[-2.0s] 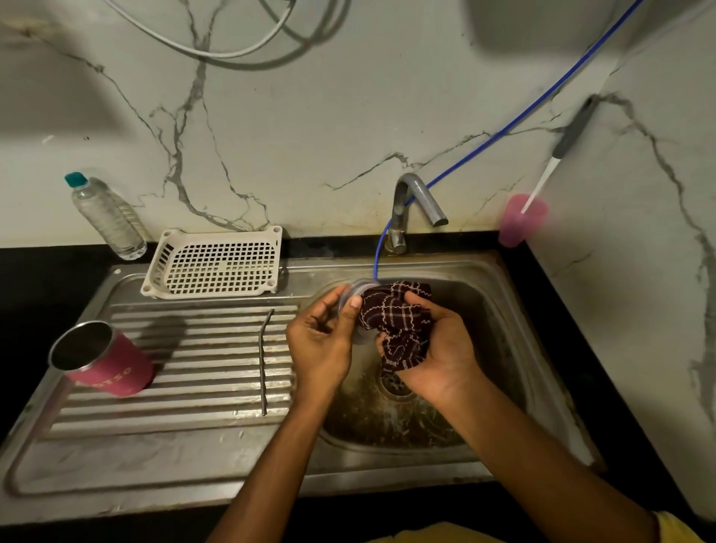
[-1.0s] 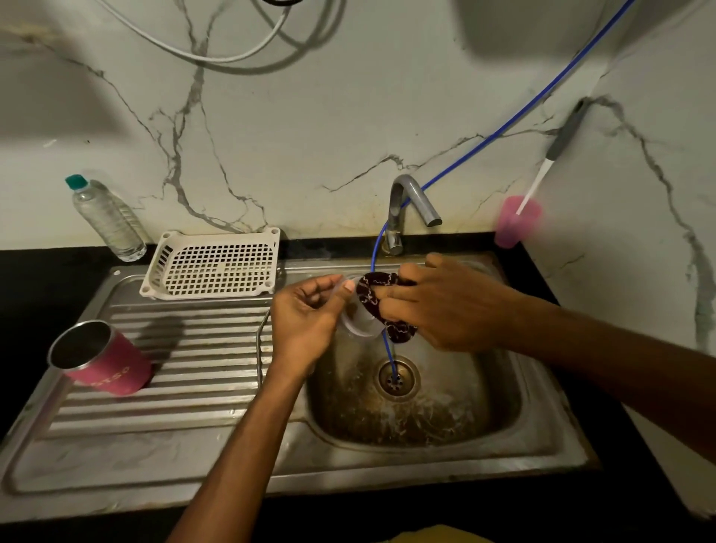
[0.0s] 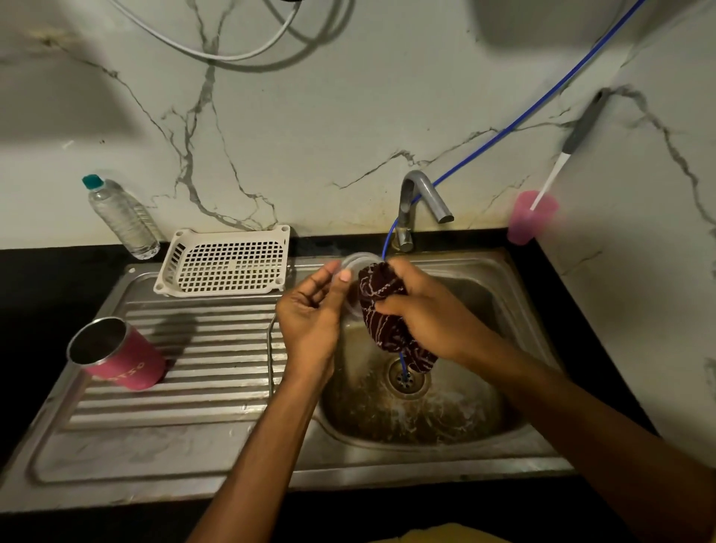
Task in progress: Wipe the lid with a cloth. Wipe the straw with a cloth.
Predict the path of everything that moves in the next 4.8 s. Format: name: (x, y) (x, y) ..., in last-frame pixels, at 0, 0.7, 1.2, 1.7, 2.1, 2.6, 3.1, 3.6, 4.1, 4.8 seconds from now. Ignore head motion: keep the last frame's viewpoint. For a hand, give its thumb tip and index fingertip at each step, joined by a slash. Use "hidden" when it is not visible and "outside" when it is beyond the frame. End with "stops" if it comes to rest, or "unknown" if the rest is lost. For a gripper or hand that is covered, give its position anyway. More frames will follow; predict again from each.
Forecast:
clear round plastic lid: (360, 280) (360, 299) (320, 315) (260, 335) (214, 273) (222, 279) (209, 355) (208, 352) (207, 362) (207, 362)
dark maroon checked cloth: (387, 316) (376, 307) (354, 345) (373, 349) (331, 358) (313, 335) (306, 347) (312, 355) (343, 370) (347, 369)
bent metal straw: (270, 360) (270, 360) (270, 360) (270, 360) (270, 360) (270, 360) (270, 360) (270, 360) (270, 350) (330, 373)
left hand: (347, 276)/(339, 260) (353, 284)/(345, 266) (307, 306)/(298, 292) (235, 324)/(237, 321) (202, 257)/(198, 258) (226, 275)/(221, 266) (215, 373)/(220, 358) (226, 374)/(225, 367) (274, 380)/(269, 374) (324, 377)/(328, 395)
right hand: (374, 299)/(365, 278) (396, 325)/(378, 310) (338, 330)/(322, 309) (362, 333)/(357, 324) (316, 348)/(314, 330) (303, 331)/(303, 323) (294, 341)/(292, 329) (301, 352)/(298, 340) (331, 368)/(328, 356) (349, 392)/(335, 357)

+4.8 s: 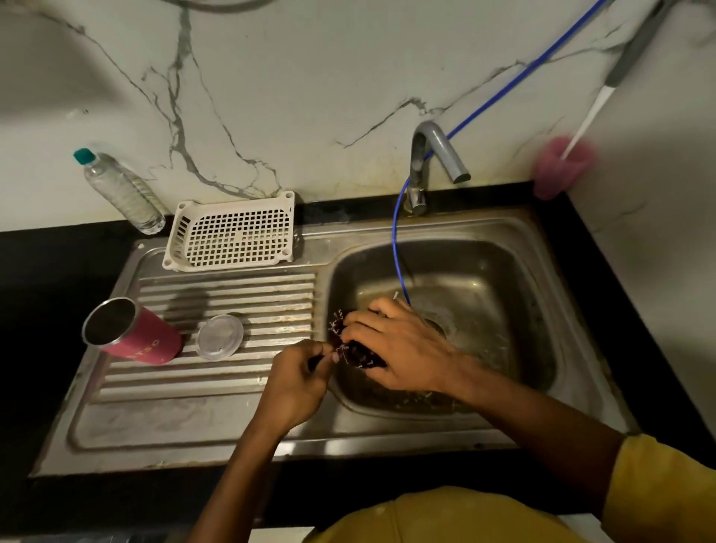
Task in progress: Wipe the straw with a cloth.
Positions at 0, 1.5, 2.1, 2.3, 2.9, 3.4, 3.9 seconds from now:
dark maroon checked cloth: (356, 345) (384, 343) (373, 311) (401, 284) (370, 289) (462, 270) (424, 311)
bent metal straw: (339, 349) (358, 334) (365, 299) (367, 287) (348, 288) (352, 268) (386, 304)
left hand: (333, 353)/(338, 371) (335, 329)/(339, 356) (343, 304)/(336, 325) (321, 295)/(315, 318) (332, 286)/(329, 312) (282, 302)/(286, 337) (358, 347)/(360, 386)
right hand: (359, 368)/(343, 333) (374, 344)/(365, 324) (373, 315)/(356, 292) (402, 291)/(387, 269) (377, 293)/(362, 273) (450, 267)/(447, 259) (406, 283)/(397, 274)

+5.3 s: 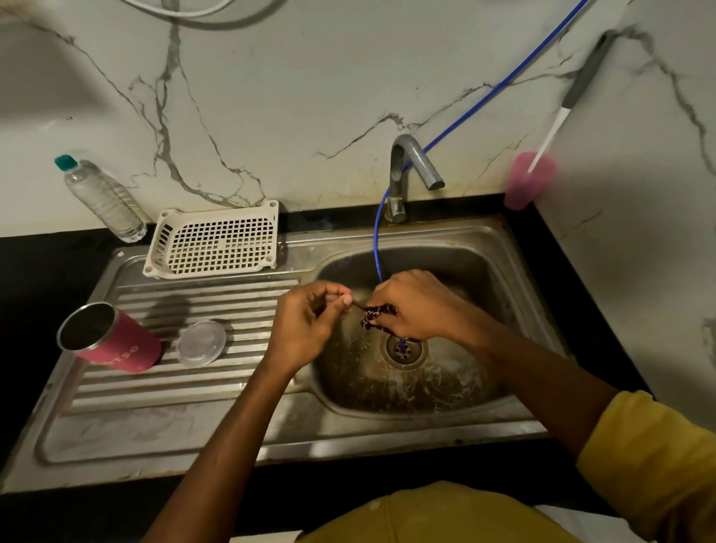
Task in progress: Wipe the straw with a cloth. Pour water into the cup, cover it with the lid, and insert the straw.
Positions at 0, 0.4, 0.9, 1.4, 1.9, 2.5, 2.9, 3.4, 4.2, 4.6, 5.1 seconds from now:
dark maroon checked cloth: (378, 316) (377, 319) (400, 306) (371, 329) (359, 333) (260, 247) (226, 245) (214, 240) (218, 234) stops
bent metal straw: (359, 307) (355, 322) (345, 330) (256, 331) (262, 339) (271, 320) (274, 317) (253, 329) stops
clear plastic water bottle: (104, 202) (104, 202) (104, 202) (104, 202) (104, 202) (104, 202) (104, 202) (104, 202) (104, 202) (96, 199) (56, 226)
teal bottle cap: (66, 162) (66, 162) (66, 162) (66, 162) (66, 162) (66, 162) (66, 162) (66, 162) (66, 162) (57, 161) (6, 199)
left hand: (347, 297)/(352, 293) (347, 319)/(334, 326) (298, 348)/(291, 362) (234, 372)/(239, 390) (261, 380)/(245, 401) (275, 350)/(263, 327) (273, 348)/(266, 321) (218, 336)/(219, 325) (58, 322)/(53, 317) (108, 210)/(85, 197) (81, 232)/(58, 211)
right hand: (368, 317)/(361, 310) (375, 320)/(368, 313) (397, 307)/(389, 302) (356, 326)/(353, 319) (336, 331)/(335, 320) (234, 246)/(234, 232) (193, 238)/(194, 226) (198, 220)/(198, 223) (183, 323)/(179, 321) (160, 296)/(168, 303) (134, 281)/(136, 281)

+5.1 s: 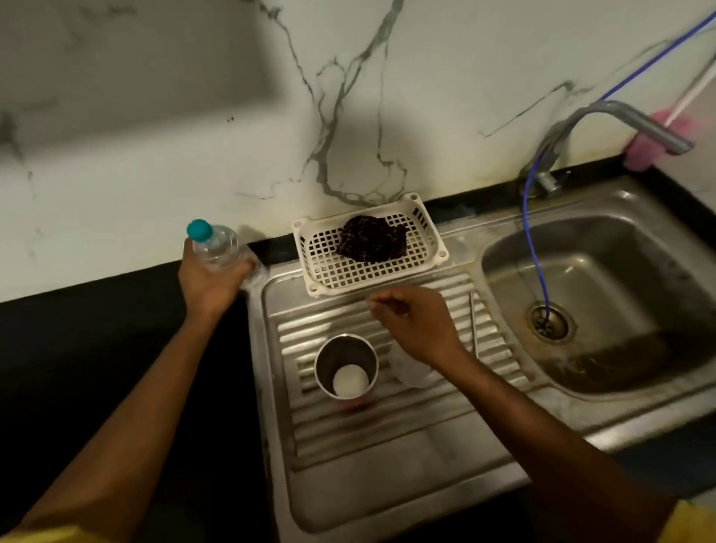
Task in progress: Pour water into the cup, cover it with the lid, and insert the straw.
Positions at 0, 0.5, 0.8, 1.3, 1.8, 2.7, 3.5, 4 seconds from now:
clear plastic water bottle: (226, 255) (228, 439) (259, 488) (305, 493) (298, 498) (263, 451) (268, 404) (279, 390)
teal bottle cap: (199, 231) (195, 398) (239, 472) (325, 537) (371, 421) (432, 437) (435, 453) (436, 451)
left hand: (251, 258)/(218, 237) (268, 414)/(207, 388) (303, 459)/(244, 425) (342, 469)/(298, 421) (332, 482)/(302, 431) (307, 452)/(310, 368) (306, 431)/(324, 343) (316, 426)/(340, 343)
right hand: (370, 304)/(368, 303) (192, 414)/(206, 365) (191, 454)/(229, 427) (306, 492)/(238, 463) (354, 406)/(322, 376) (406, 426)/(399, 416) (406, 440)/(400, 433) (408, 440)/(402, 433)

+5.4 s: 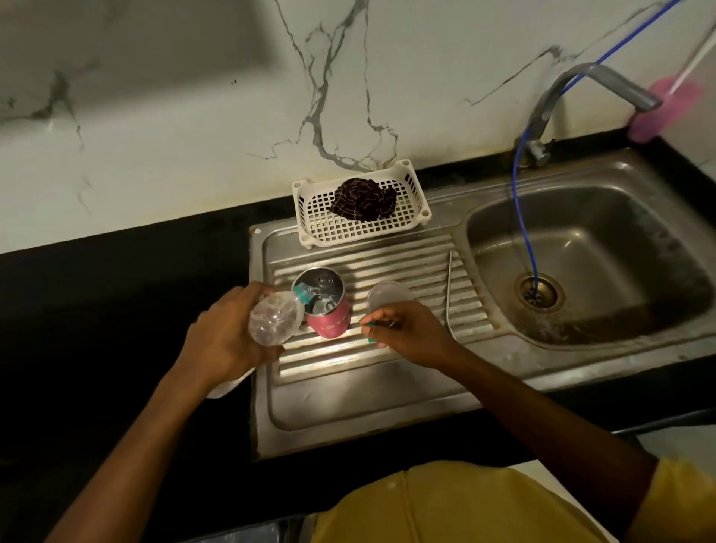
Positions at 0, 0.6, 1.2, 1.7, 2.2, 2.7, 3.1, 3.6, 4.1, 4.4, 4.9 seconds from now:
clear plastic water bottle: (260, 334) (267, 332) (316, 321) (314, 324) (287, 322) (263, 306) (271, 212) (247, 176) stops
teal bottle cap: (371, 333) (347, 277) (293, 281) (292, 271) (254, 276) (239, 251) (251, 161) (231, 133) (222, 135) stops
left hand: (288, 352)/(278, 296) (289, 343)/(266, 296) (340, 340)/(319, 248) (339, 349)/(347, 287) (303, 345)/(294, 280) (278, 314)/(244, 252) (261, 331)/(236, 304) (255, 328)/(236, 309) (278, 330)/(257, 306) (322, 331)/(282, 284) (344, 321)/(308, 266)
right hand: (367, 332)/(361, 328) (344, 289)/(347, 270) (304, 275)/(278, 255) (256, 277)/(320, 257) (222, 264)/(290, 260) (214, 267)/(240, 251) (231, 170)/(253, 161) (216, 143)/(237, 134) (286, 186)/(291, 172) (373, 291)/(376, 265) (382, 326)/(376, 276)

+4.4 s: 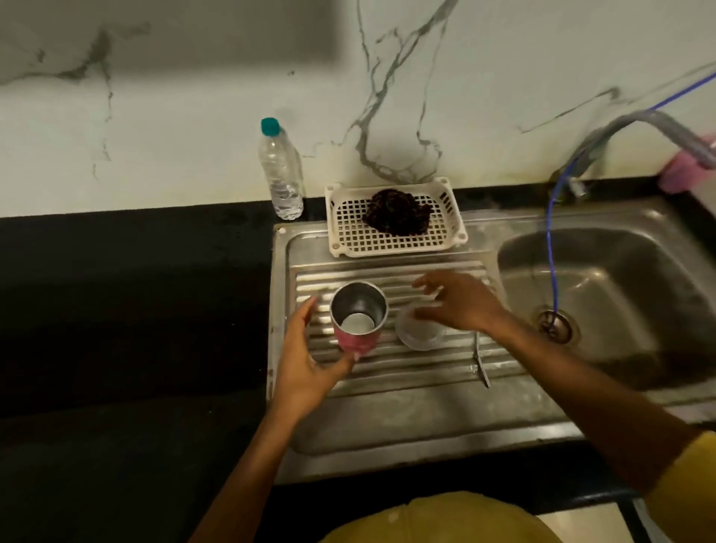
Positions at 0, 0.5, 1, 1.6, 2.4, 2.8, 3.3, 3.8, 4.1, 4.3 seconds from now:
clear round plastic lid: (420, 326) (415, 324) (393, 284) (356, 304) (366, 301) (360, 303) (359, 307) (357, 312) stops
left hand: (362, 354)/(320, 295) (383, 344)/(351, 281) (395, 333)/(357, 284) (363, 315)/(351, 289) (335, 272)/(351, 274) (337, 278)/(354, 286) (336, 282)/(353, 297) (347, 326)/(329, 297) (346, 326)/(339, 299) (348, 315)/(334, 289)
right hand: (411, 314)/(414, 286) (413, 351)/(410, 297) (373, 309)/(386, 254) (337, 335)/(356, 274) (386, 256)/(366, 274) (367, 268)/(358, 279) (366, 276)/(364, 292) (378, 295)/(362, 286) (372, 301)/(361, 295) (387, 303)/(374, 302)

